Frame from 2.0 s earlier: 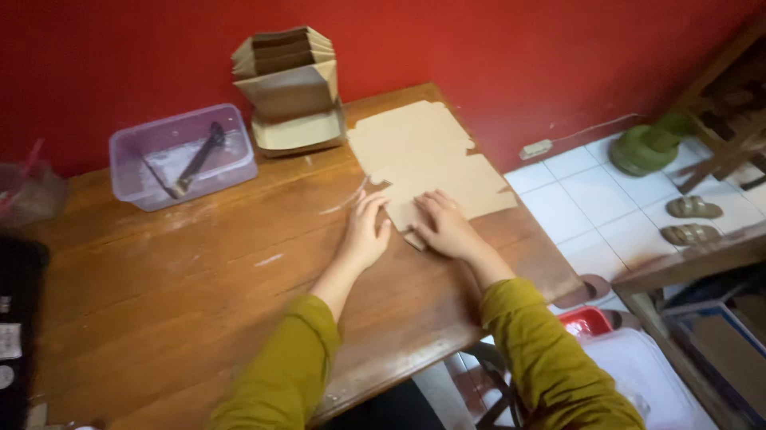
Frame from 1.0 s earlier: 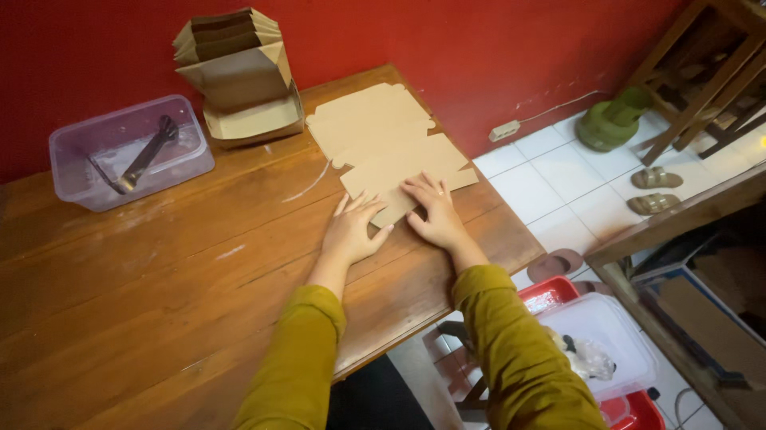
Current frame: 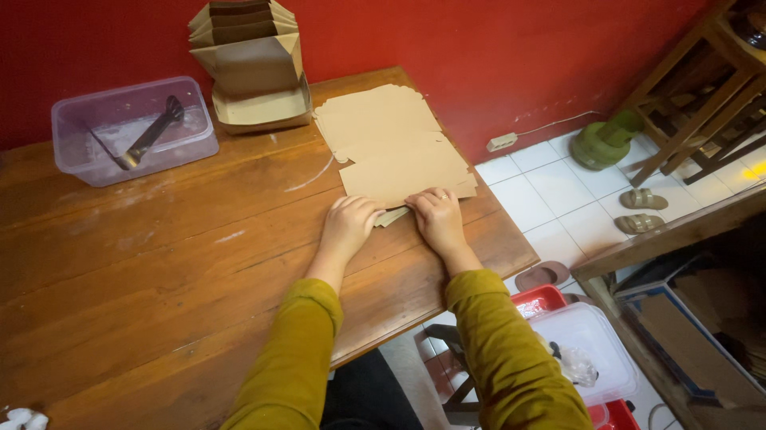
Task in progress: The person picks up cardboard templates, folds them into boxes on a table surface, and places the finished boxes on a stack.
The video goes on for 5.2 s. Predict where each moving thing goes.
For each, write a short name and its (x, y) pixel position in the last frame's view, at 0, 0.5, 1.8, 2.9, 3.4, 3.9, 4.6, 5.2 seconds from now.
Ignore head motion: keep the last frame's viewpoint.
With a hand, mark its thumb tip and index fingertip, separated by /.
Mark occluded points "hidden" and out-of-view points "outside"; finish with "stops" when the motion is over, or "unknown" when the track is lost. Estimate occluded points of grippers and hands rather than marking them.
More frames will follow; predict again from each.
brown cardboard box template: (390, 146) (390, 149) (250, 254) (221, 255) (224, 256) (228, 256) (233, 303) (251, 291)
left hand: (380, 213)/(382, 209) (373, 213)/(374, 206) (264, 353)/(266, 311) (227, 347)/(219, 335) (213, 354)/(199, 332) (194, 361)/(182, 333) (166, 328)/(159, 315) (216, 303)/(178, 263)
right hand: (406, 202)/(407, 203) (421, 199)/(411, 187) (264, 336)/(254, 332) (252, 335)/(256, 320) (263, 332)/(271, 308) (296, 318)/(297, 291) (184, 363)/(173, 348) (224, 340)/(213, 322)

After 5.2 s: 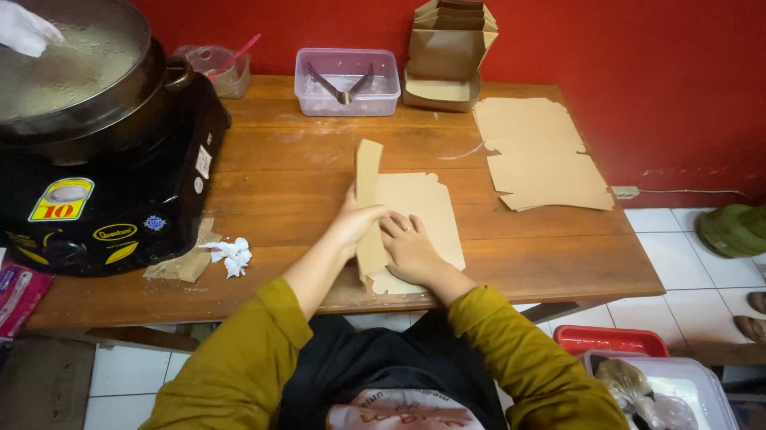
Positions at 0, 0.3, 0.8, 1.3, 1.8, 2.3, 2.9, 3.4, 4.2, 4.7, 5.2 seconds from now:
brown cardboard box template: (395, 227) (399, 225) (384, 232) (388, 234) (375, 234) (344, 234) (376, 232) (370, 234) (362, 227) (360, 228) (355, 229)
left hand: (394, 215)/(367, 180) (390, 212)/(369, 184) (331, 211)/(301, 182) (371, 276)/(379, 233) (372, 278)/(380, 235) (317, 217)/(300, 180) (407, 249)/(412, 210) (411, 262)/(411, 230) (403, 268)/(416, 230) (418, 282)/(421, 244) (421, 278)/(421, 243)
right hand: (378, 250)/(371, 236) (382, 252)/(375, 237) (382, 250)/(371, 229) (457, 215)/(472, 196) (403, 207)/(417, 195) (329, 222)/(374, 194) (455, 168)/(432, 176) (411, 206)/(440, 183) (462, 261)/(439, 240) (443, 262)/(439, 253) (438, 250)/(437, 247)

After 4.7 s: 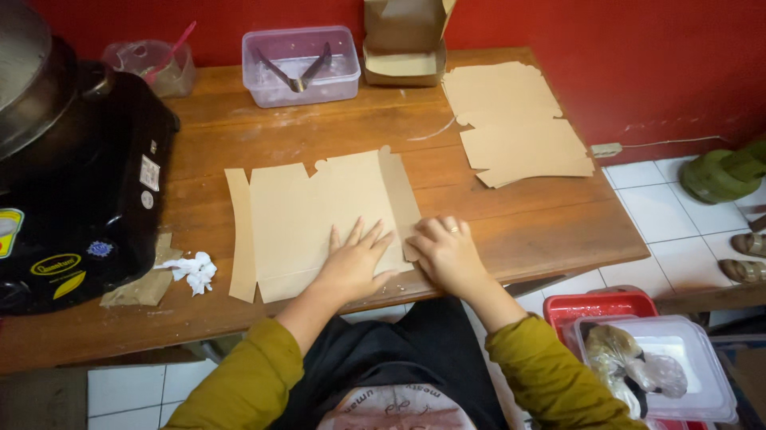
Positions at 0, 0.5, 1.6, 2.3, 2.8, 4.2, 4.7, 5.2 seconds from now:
brown cardboard box template: (326, 227) (322, 227) (329, 218) (335, 212) (355, 202) (355, 201) (355, 205) (352, 208)
left hand: (392, 276)/(392, 236) (395, 273)/(392, 235) (368, 249)/(367, 238) (359, 286)/(352, 222) (364, 252)/(363, 248) (334, 269)/(335, 256) (332, 272)/(315, 241) (303, 314)/(300, 255)
right hand: (417, 252)/(412, 243) (413, 238)/(412, 235) (389, 245)/(389, 239) (395, 245)/(388, 231) (408, 253)/(403, 243) (348, 263)/(349, 254) (349, 264)/(344, 246) (344, 258)/(347, 245)

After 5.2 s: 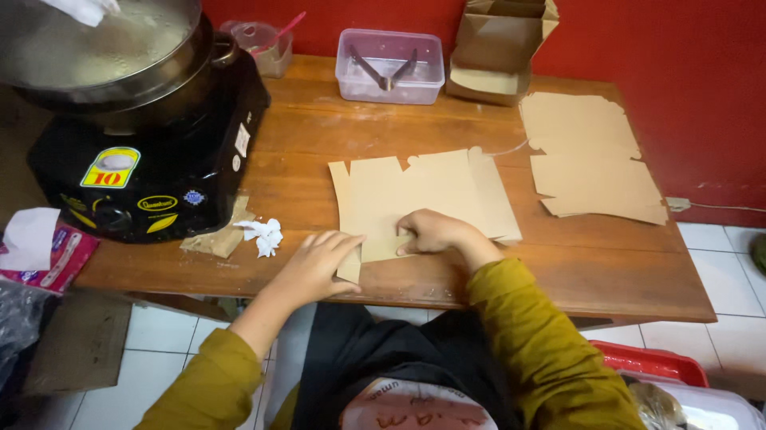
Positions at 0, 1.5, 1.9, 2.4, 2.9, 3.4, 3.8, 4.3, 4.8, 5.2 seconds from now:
brown cardboard box template: (419, 207) (422, 204) (428, 205) (430, 205) (423, 225) (427, 230) (430, 232) (423, 239) stops
left hand: (356, 295)/(363, 240) (343, 180)/(346, 171) (346, 188)/(348, 192) (358, 175)/(358, 174) (374, 187)/(378, 169) (379, 187)/(380, 187) (378, 200)/(381, 194) (372, 193)/(385, 178) (372, 193)/(382, 177) (366, 193)/(378, 177)
right hand: (400, 252)/(404, 241) (401, 257)/(405, 243) (401, 256)/(405, 246) (398, 172)/(396, 130) (404, 187)/(398, 180) (400, 187)/(400, 186) (400, 206)/(395, 193) (432, 199)/(429, 188) (425, 206)/(427, 200) (459, 203)/(458, 156)

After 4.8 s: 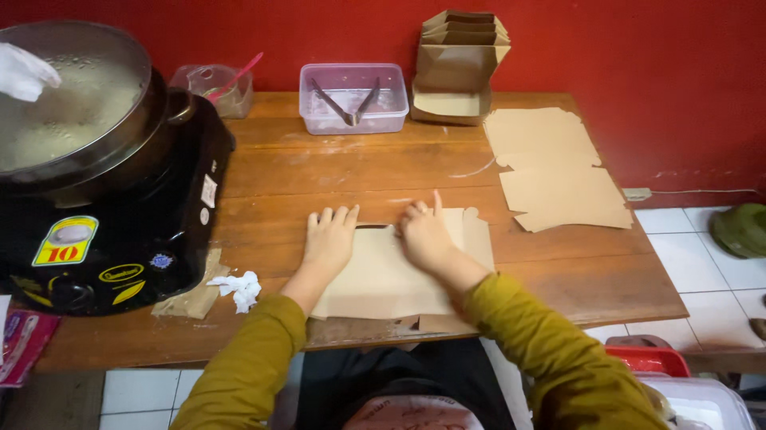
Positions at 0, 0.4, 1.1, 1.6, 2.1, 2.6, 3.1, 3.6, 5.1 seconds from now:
brown cardboard box template: (400, 268) (401, 264) (405, 273) (401, 270) (382, 257) (364, 255) (357, 255) (371, 260) (377, 264)
left hand: (347, 229)/(356, 211) (341, 229)/(352, 211) (414, 242)/(423, 211) (431, 248)/(431, 246) (403, 223)/(415, 214) (396, 221)/(403, 217) (396, 220)/(400, 219) (416, 303)/(421, 272) (419, 223)/(422, 215)
right hand: (401, 235)/(403, 228) (434, 230)/(428, 182) (442, 231)/(444, 236) (448, 261)/(442, 240) (456, 233)/(441, 195) (449, 235)/(445, 227) (451, 248)/(446, 243) (462, 301)/(442, 286) (444, 223)/(431, 224)

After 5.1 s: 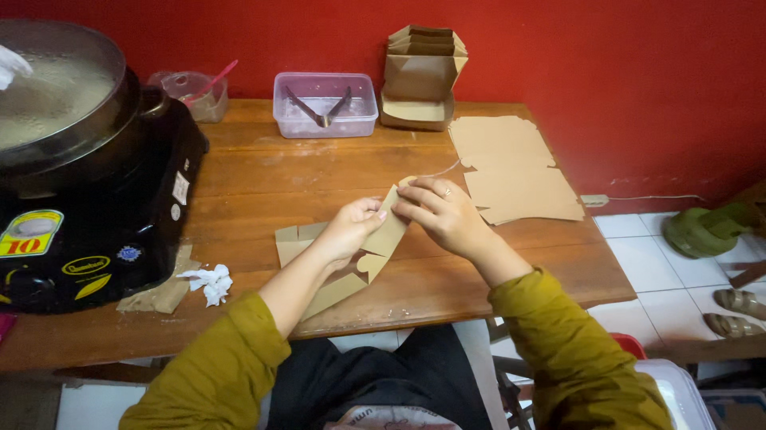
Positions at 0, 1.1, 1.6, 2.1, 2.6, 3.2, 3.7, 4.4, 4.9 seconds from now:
brown cardboard box template: (347, 251) (343, 245) (361, 207) (357, 197) (361, 212) (395, 199) (392, 227) (387, 221) (395, 219)
left hand: (387, 214)/(390, 207) (385, 197)/(382, 189) (385, 198)/(377, 169) (378, 206)/(377, 194) (383, 212)/(378, 204) (375, 270)/(383, 253) (314, 196)/(317, 176) (374, 240)/(367, 201) (369, 259)/(364, 258)
right hand: (407, 205)/(395, 207) (375, 240)/(376, 214) (383, 226)/(388, 220) (394, 207)/(402, 209) (400, 216)/(407, 218) (462, 177)/(461, 158) (423, 200)/(417, 193) (382, 228)/(372, 217) (427, 216)/(409, 205)

